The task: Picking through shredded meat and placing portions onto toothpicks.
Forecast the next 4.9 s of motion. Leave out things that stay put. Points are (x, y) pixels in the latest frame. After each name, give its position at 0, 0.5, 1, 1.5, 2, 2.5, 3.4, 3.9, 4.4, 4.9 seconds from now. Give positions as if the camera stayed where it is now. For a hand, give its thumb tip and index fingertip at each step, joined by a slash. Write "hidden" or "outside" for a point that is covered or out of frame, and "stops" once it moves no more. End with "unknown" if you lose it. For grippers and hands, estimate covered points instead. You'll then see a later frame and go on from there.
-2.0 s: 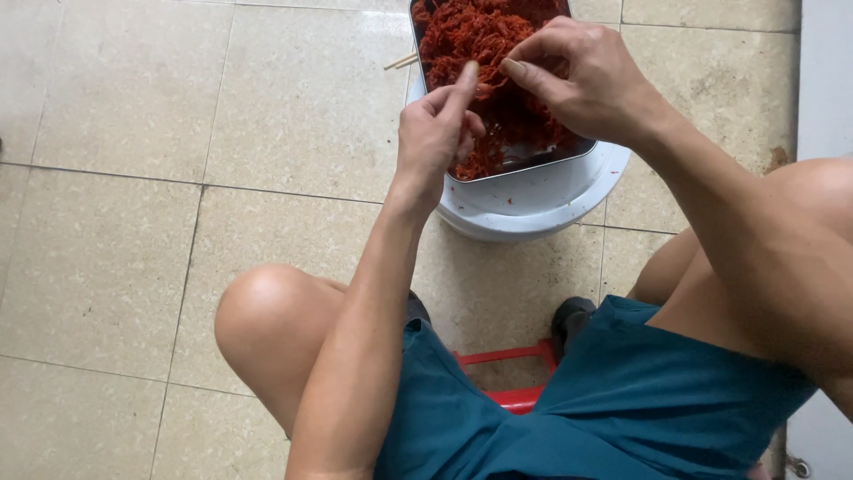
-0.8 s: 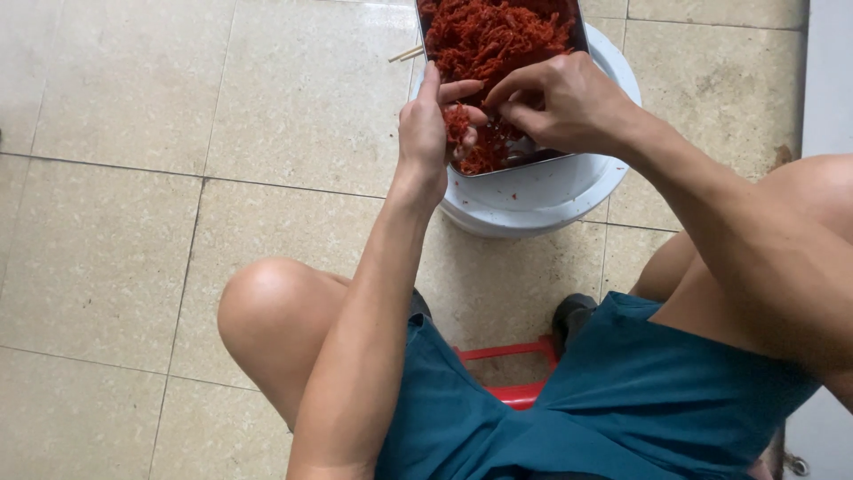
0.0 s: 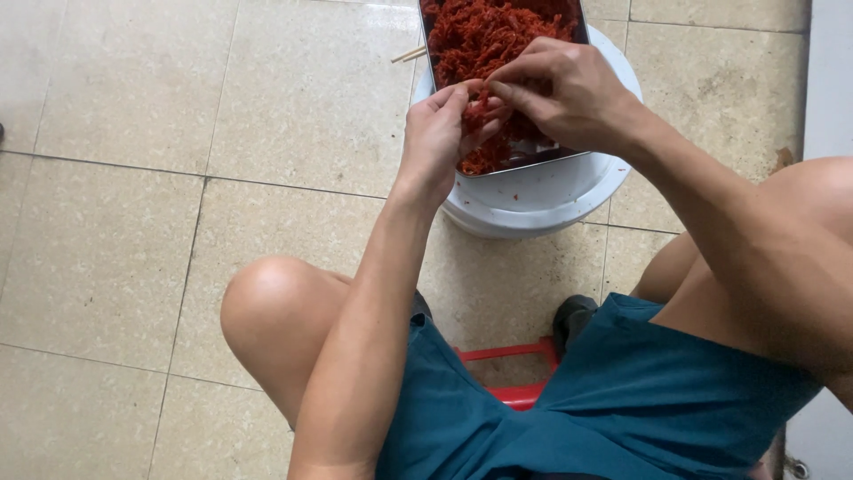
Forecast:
small clump of red shredded meat: (480, 104) (487, 84) (485, 84) (490, 82) (491, 91) (494, 85) (486, 100) (478, 92) (488, 77) (491, 88)
left hand: (464, 86)/(486, 85) (464, 88)/(481, 84) (468, 85)/(478, 88) (481, 91)/(486, 84) (480, 99)/(486, 94) (485, 101)/(485, 80) (478, 103)/(482, 108) (464, 79)/(481, 94) (482, 86)/(486, 76) (487, 93)/(486, 80)
right hand: (499, 89)/(494, 81) (515, 63)/(508, 58) (506, 81)/(498, 71) (509, 81)/(493, 68) (521, 38)/(517, 44) (505, 72)/(499, 70) (500, 96)/(506, 88) (497, 100)/(484, 95) (505, 89)/(494, 75) (503, 100)/(499, 84)

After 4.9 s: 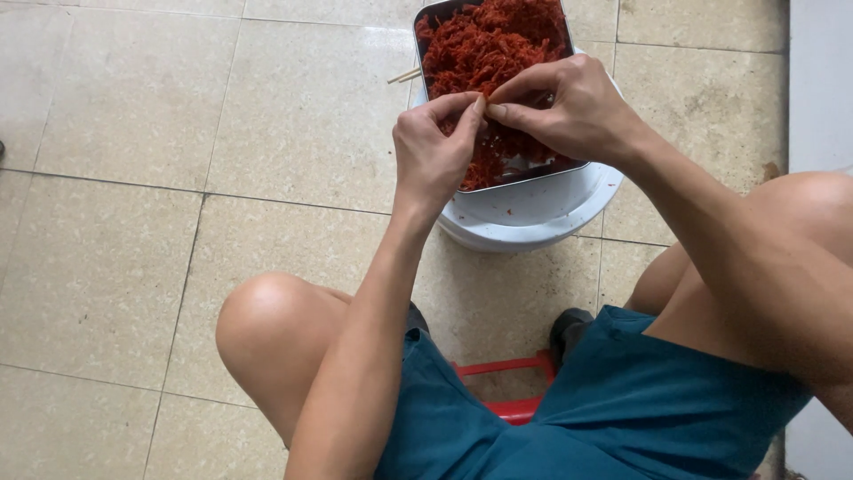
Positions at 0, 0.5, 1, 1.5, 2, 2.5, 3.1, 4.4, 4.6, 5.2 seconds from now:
left hand: (482, 108)/(480, 94) (483, 114)/(484, 95) (475, 100)/(476, 89) (463, 94)/(460, 89) (475, 97)/(473, 92) (486, 112)/(489, 102) (470, 98)/(471, 95) (463, 93)/(466, 87) (470, 93)/(473, 84) (488, 103)/(488, 88)
right hand: (497, 114)/(493, 99) (502, 112)/(498, 97) (505, 95)/(499, 82) (523, 79)/(514, 71) (501, 98)/(494, 80) (501, 107)/(500, 93) (499, 89)/(504, 90) (497, 109)/(505, 90) (503, 96)/(495, 87) (502, 101)/(494, 90)

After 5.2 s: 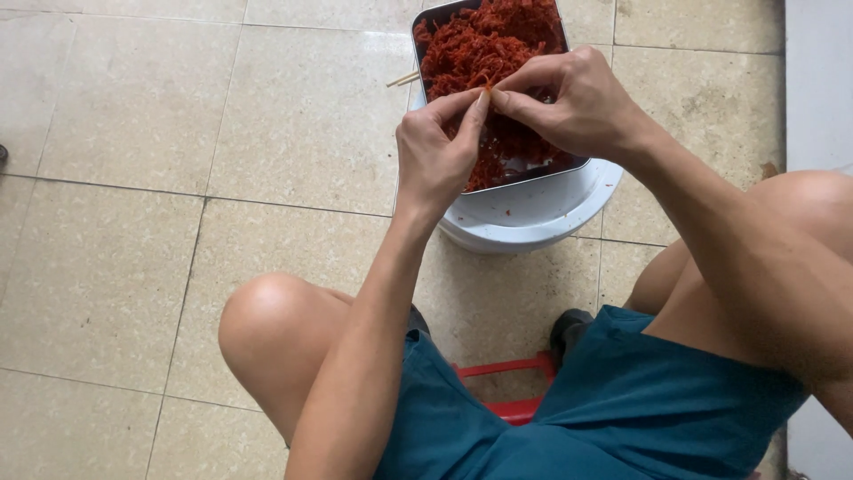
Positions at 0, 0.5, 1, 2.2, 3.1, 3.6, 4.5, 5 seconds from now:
small clump of red shredded meat: (488, 92) (482, 93) (483, 95) (468, 121) (496, 93) (494, 101) stops
left hand: (486, 105)/(486, 90) (477, 102)/(477, 88) (477, 103)/(479, 94) (448, 99)/(477, 107) (498, 114)/(497, 116) (490, 122)/(484, 108) (492, 119)/(492, 108) (494, 118)/(492, 107)
right hand: (499, 102)/(492, 92) (495, 103)/(489, 95) (497, 106)/(491, 95) (495, 113)/(486, 102) (498, 70)/(506, 75) (503, 79)/(511, 73) (496, 89)/(504, 85) (493, 92)/(502, 87)

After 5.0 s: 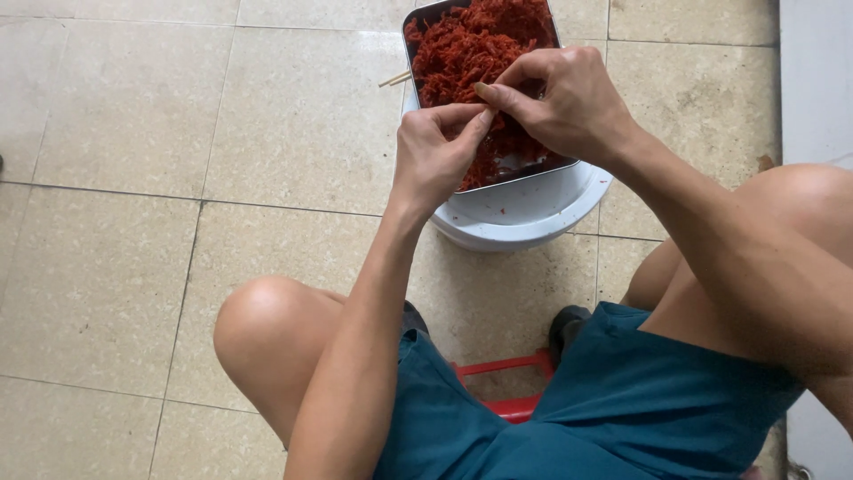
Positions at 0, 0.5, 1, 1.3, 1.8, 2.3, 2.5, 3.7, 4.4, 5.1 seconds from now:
small clump of red shredded meat: (486, 101) (482, 100) (471, 96) (436, 90) (446, 104) (473, 117) (470, 104) stops
left hand: (487, 119)/(486, 108) (477, 108)/(477, 101) (465, 103)/(478, 107) (425, 82)/(444, 91) (437, 102)/(439, 103) (462, 130)/(460, 124) (461, 123)/(459, 117) (461, 114)/(460, 109) (458, 115)/(459, 109) (451, 111)/(453, 106)
right hand: (486, 93)/(496, 88) (495, 102)/(488, 91) (481, 100)/(473, 88) (475, 139)/(464, 132) (466, 129)/(467, 127) (482, 109)/(486, 109) (482, 92)/(477, 100) (480, 112)/(471, 99) (477, 115)/(471, 103) (483, 108)/(478, 97)

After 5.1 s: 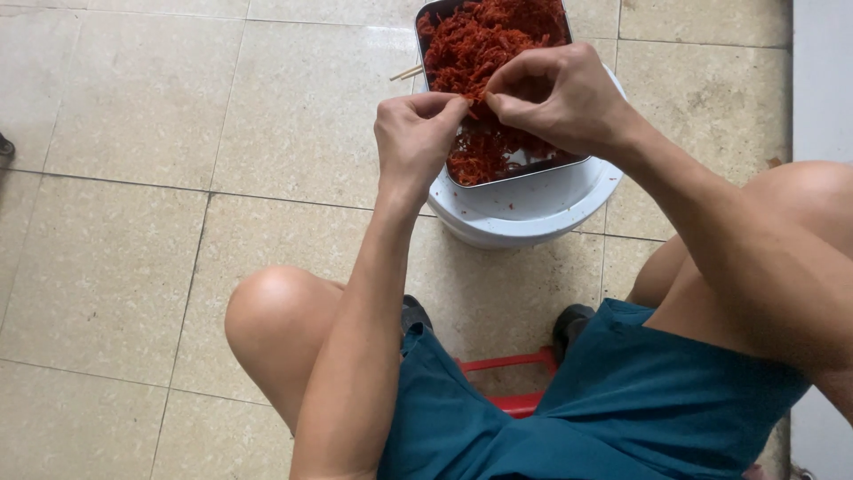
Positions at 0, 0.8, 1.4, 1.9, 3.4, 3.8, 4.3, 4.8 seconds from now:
small clump of red shredded meat: (477, 101) (480, 104) (477, 122) (460, 120) (494, 106) (488, 95) stops
left hand: (461, 105)/(464, 101) (464, 115)/(468, 113) (468, 123)/(466, 145) (442, 92)/(474, 98) (496, 130)/(482, 114) (484, 108)/(484, 103) (481, 111)/(481, 106) (477, 109)/(477, 101)
right hand: (494, 103)/(488, 92) (498, 100)/(499, 93) (496, 120)/(497, 113) (490, 108)/(480, 101) (501, 89)/(502, 86) (496, 96)/(502, 95) (495, 91)/(500, 109) (496, 100)/(491, 89)

